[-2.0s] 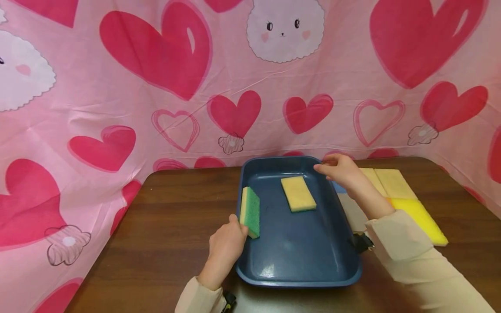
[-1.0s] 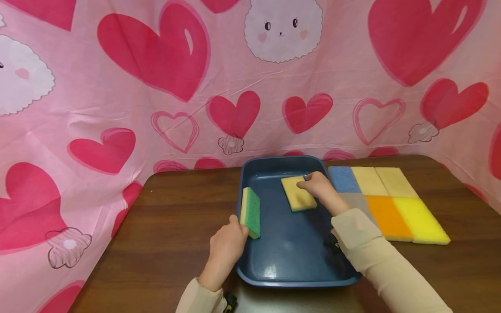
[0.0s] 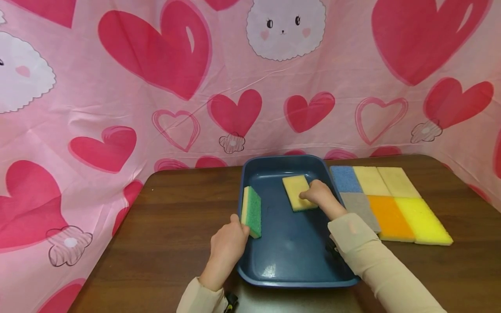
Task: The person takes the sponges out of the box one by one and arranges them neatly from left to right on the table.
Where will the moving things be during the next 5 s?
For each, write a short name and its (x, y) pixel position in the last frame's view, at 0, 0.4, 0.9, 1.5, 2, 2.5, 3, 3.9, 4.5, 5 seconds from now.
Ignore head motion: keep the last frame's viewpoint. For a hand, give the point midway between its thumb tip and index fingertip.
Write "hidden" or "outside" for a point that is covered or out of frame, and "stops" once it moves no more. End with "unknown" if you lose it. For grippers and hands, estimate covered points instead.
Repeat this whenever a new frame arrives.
pale yellow sponge: (300, 193) (300, 193) (299, 192) (298, 193) (297, 192) (297, 190) (295, 190) (300, 183) (304, 182) (305, 180)
right hand: (306, 198) (309, 196) (310, 196) (309, 195) (306, 196) (305, 196) (305, 193) (308, 185) (315, 180) (316, 179)

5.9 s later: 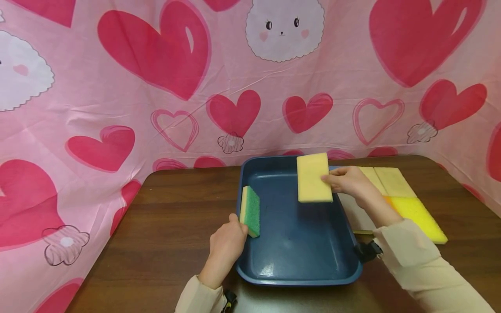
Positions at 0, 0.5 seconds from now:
pale yellow sponge: (314, 177) (326, 181)
right hand: (327, 177) (341, 179)

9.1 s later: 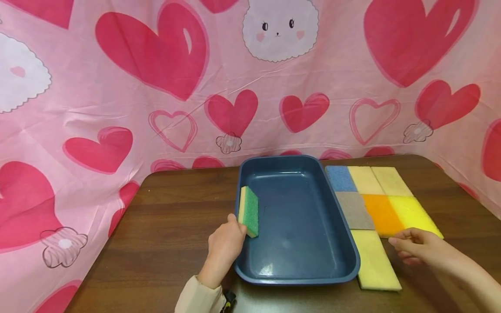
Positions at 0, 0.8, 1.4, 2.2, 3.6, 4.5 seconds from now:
right hand: (397, 243) (353, 214) (312, 205) (272, 206) (246, 210) (246, 206)

